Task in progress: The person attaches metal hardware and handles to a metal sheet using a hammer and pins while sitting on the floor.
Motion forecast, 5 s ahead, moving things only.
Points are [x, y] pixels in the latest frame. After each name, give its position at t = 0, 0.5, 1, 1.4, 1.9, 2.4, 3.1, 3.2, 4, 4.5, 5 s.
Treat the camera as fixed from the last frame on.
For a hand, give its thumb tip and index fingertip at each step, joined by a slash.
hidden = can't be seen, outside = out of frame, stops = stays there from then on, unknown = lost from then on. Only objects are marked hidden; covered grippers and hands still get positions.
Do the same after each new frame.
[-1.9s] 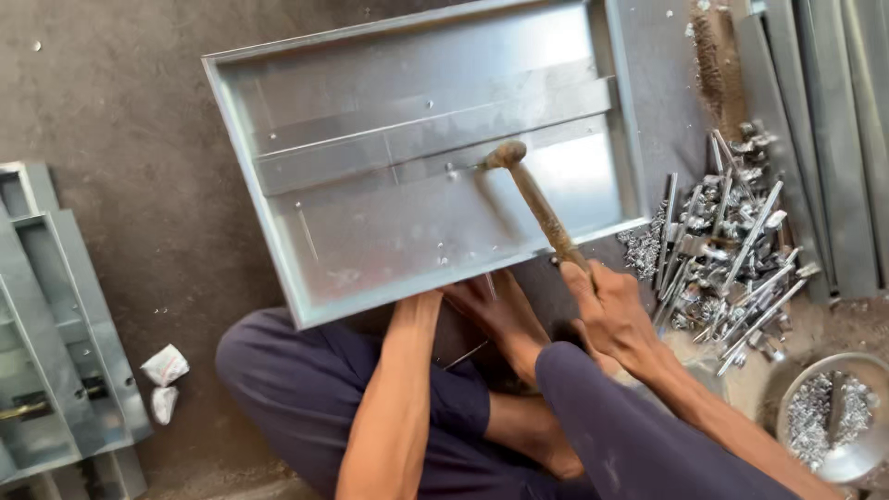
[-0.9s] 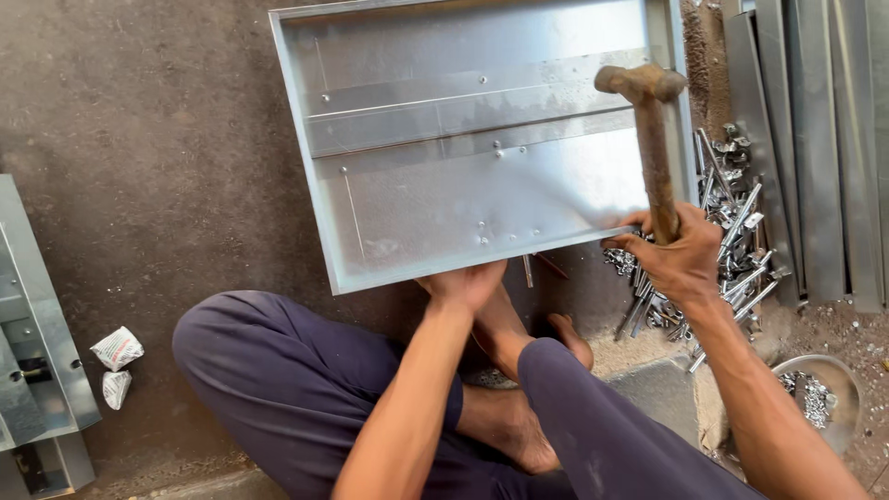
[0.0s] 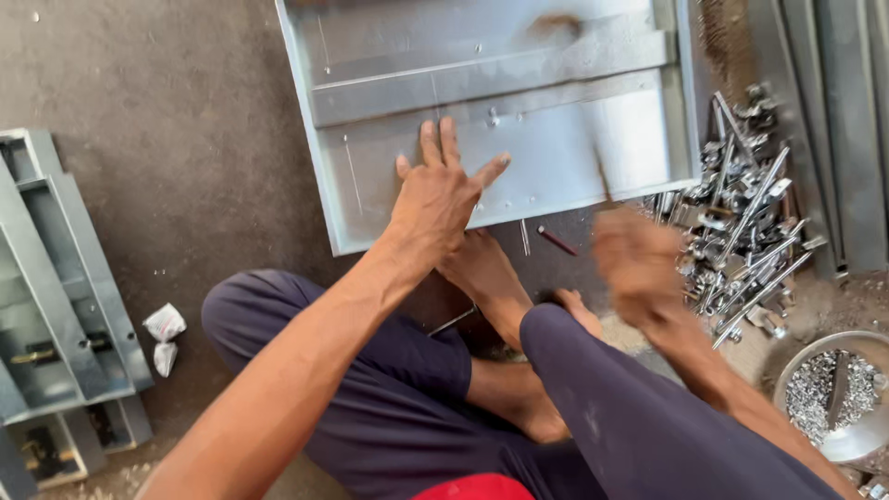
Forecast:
galvanized metal tray with center rib: [493, 86] [501, 88] outside outside outside outside outside outside outside outside hidden
wooden-handled ball-peen hammer: [594, 146] [687, 251] [586, 221] [576, 216] [565, 221] stops
flat scratched metal sheet panel: hidden hidden hidden hidden hidden hidden hidden hidden outside outside [454, 38]
rectangular steel anvil block: hidden hidden [474, 70] [474, 70] [474, 70] [474, 70] [474, 70] [474, 70] [474, 70] [457, 111] [440, 149]
left hand: [450, 213]/[508, 151] [453, 217]/[513, 146] [424, 50]/outside outside outside outside outside outside [483, 85]/outside [403, 99]/[408, 85] [298, 84]/[354, 81]
right hand: [618, 228]/[610, 254] [566, 241]/[572, 241] [614, 273]/[633, 287] [624, 260]/[637, 243] [635, 240]/[639, 236] [625, 254]/[630, 249] [454, 235]/[445, 208] [457, 226]/[450, 203] [451, 223]/[446, 210] [424, 222]/[421, 196] [426, 186]/[445, 117]

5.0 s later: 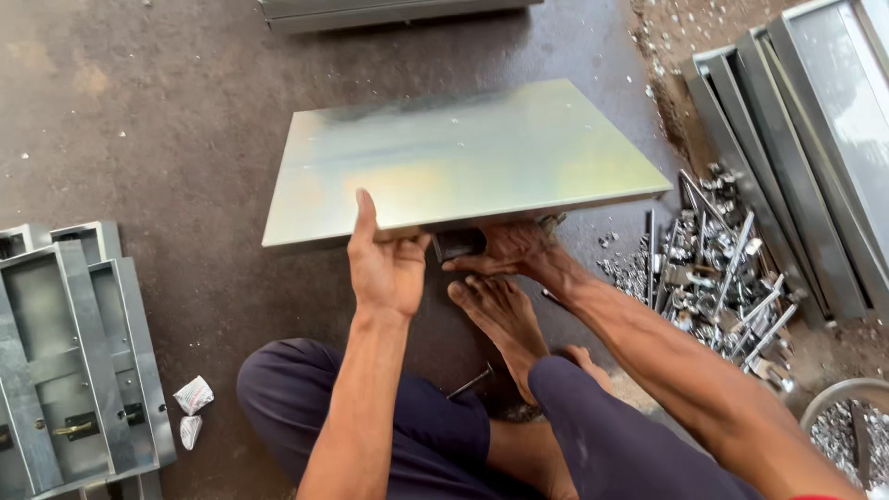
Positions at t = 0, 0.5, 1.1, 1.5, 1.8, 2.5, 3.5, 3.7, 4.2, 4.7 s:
wooden-handled ball-peen hammer: [553, 222] [553, 222] [553, 222] [553, 222] [593, 310] [639, 358] [639, 431] stops
flat scratched metal sheet panel: [465, 164] [463, 199] stops
left hand: [358, 201]/[395, 197] [414, 288]/[412, 282] [567, 340]/[563, 329] [667, 359]/[688, 331] [566, 318]/[571, 307] [596, 300]/[590, 294] [672, 374]/[680, 346] [670, 365]/[674, 352] [672, 365]/[674, 354] [684, 380]/[678, 359]
right hand: [448, 275]/[460, 221] [577, 258]/[572, 250] [693, 375]/[713, 357] [677, 356]/[678, 342] [605, 336]/[621, 319] [677, 405]/[664, 392] [710, 348]/[724, 338] [740, 348]/[731, 344] [775, 335]/[759, 343] [795, 342]/[780, 343]

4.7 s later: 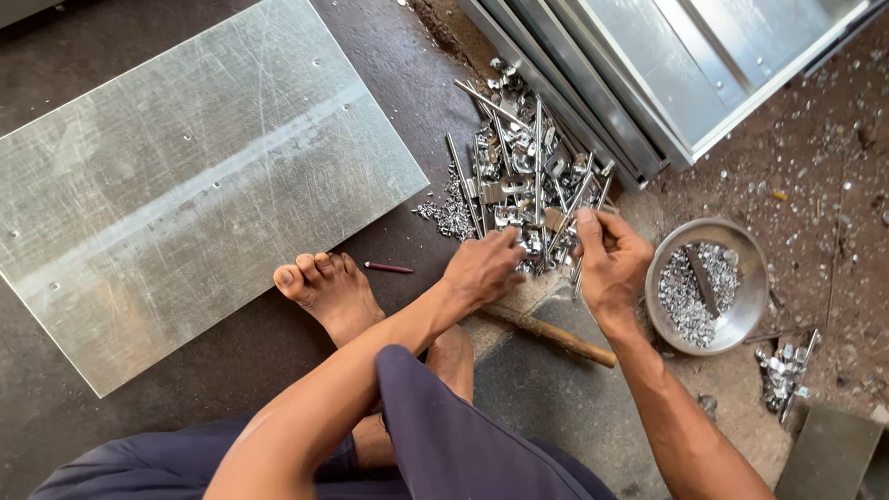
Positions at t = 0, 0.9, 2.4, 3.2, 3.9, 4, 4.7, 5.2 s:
steel latch rod with hasp: hidden hidden [314, 198] [317, 316] [245, 200] [243, 219] [255, 252] [262, 252]
small steel guide bracket: hidden hidden [297, 247] [366, 339] [291, 174] [293, 196] [304, 265] [303, 267]
small steel guide bracket: hidden hidden [246, 227] [274, 241] [226, 221] [230, 236] [250, 239] [258, 235]
left hand: [526, 279]/[517, 260] [296, 197]/[261, 182] [238, 247]/[249, 237] [255, 239]/[251, 225] [270, 257]/[276, 250] [267, 284]/[278, 276] [265, 286]/[252, 274] [234, 221]/[209, 217]
right hand: [585, 215]/[579, 218] [575, 150]/[586, 179] [341, 241]/[336, 254] [354, 299]/[372, 316] [287, 227]/[267, 223] [284, 239]/[266, 232] [302, 232]/[267, 233] [310, 246]/[267, 236]

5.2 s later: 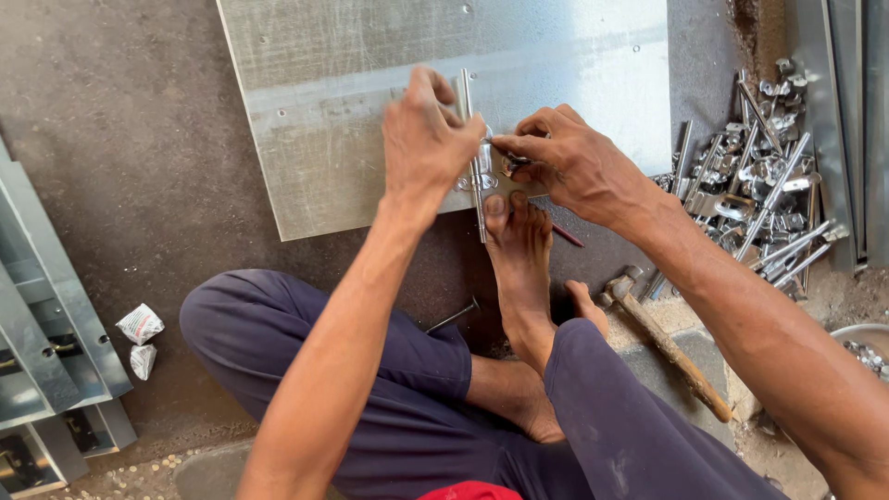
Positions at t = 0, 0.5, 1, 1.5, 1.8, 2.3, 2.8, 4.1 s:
small steel guide bracket: [479, 135] [470, 86] [459, 95] stops
short maroon pencil: [567, 235] [567, 235] [565, 228] [499, 188] [494, 186] [470, 188] [495, 96] [552, 150]
left hand: [468, 108]/[446, 89] [464, 85]/[444, 65] [479, 180]/[453, 68] [473, 172]/[450, 70] [476, 172]/[452, 73] [473, 172]/[452, 72] [474, 175]/[458, 70] [476, 173]/[438, 73]
right hand: [525, 175]/[492, 143] [521, 175]/[495, 143] [577, 240]/[573, 216] [504, 191]/[505, 174] [499, 192]/[499, 174] [469, 198]/[464, 182] [503, 93]/[499, 85] [558, 130]/[551, 142]

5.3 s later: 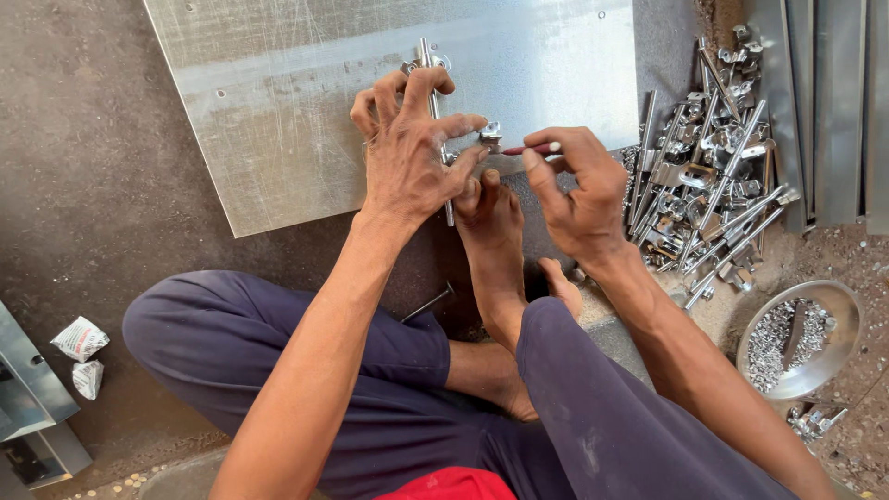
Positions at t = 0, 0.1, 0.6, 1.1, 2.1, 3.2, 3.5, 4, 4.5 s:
wooden-handled ball-peen hammer: [583, 275] [583, 275] [583, 275] [583, 275] [583, 275] [583, 275] [583, 275] [654, 304] [577, 215]
flat scratched metal sheet panel: [396, 67] [396, 67] [396, 67] [396, 67] [396, 67] [443, 85] stops
steel latch rod with hasp: [438, 133] [439, 133] [441, 131] [441, 133] [372, 218] [375, 229] stops
small steel latch staple: [489, 136] [491, 135] [492, 135] [493, 138] [564, 194] [554, 181] stops
short maroon pencil: [531, 150] [520, 147] [522, 141] [510, 125] [537, 207] stops
flat-headed steel punch: [428, 303] [428, 303] [428, 303] [428, 303] [428, 303] [428, 303] [415, 297] [468, 144] [474, 148]
left hand: [487, 162]/[483, 132] [487, 161]/[482, 133] [489, 159]/[482, 132] [486, 159]/[484, 131] [400, 244]/[412, 214] [352, 202]/[376, 191] [421, 297]/[413, 289] [467, 144]/[465, 131] [465, 139]/[473, 124]
right hand: [531, 151]/[533, 136] [525, 151]/[525, 137] [516, 146]/[519, 135] [513, 136]/[515, 122] [566, 201]/[569, 193] [626, 131]/[621, 140] [607, 314]/[637, 296] [642, 354]/[641, 315] [599, 274]/[593, 261]

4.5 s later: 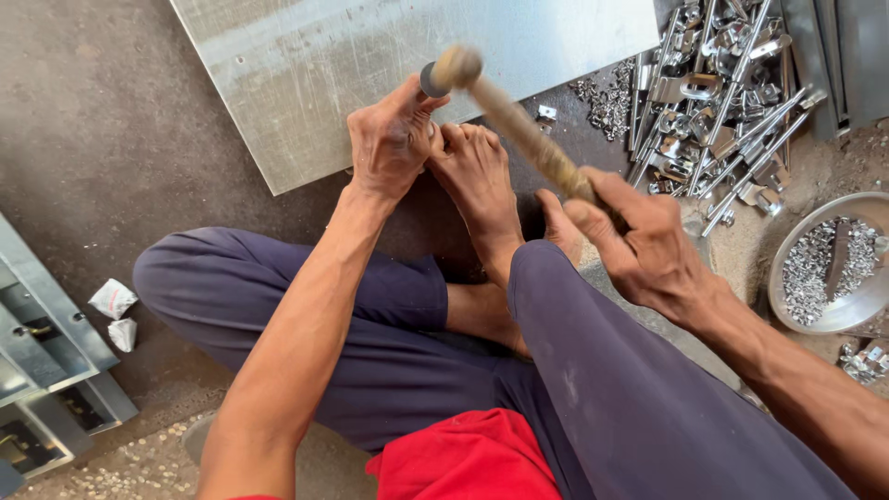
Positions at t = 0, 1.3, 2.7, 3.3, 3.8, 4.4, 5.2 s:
wooden-handled ball-peen hammer: [531, 143] [549, 143] [654, 128] [712, 148] [695, 5] [490, 94] outside
flat scratched metal sheet panel: [417, 42] [417, 42] [417, 42] [417, 42] [388, 23] [391, 11] [391, 11]
flat-headed steel punch: [432, 94] [461, 82] [512, 44] [523, 46] [216, 66] outside outside
left hand: [434, 90]/[437, 73] [466, 90]/[467, 69] [508, 71]/[508, 53] [505, 77]/[509, 63] [218, 85]/[215, 75] outside [418, 9]/outside
right hand: [580, 209]/[578, 200] [593, 223]/[595, 188] [647, 218]/[637, 209] [666, 224]/[663, 200] [621, 52]/[663, 42] [531, 163]/[535, 129] [602, 122]/[625, 48]

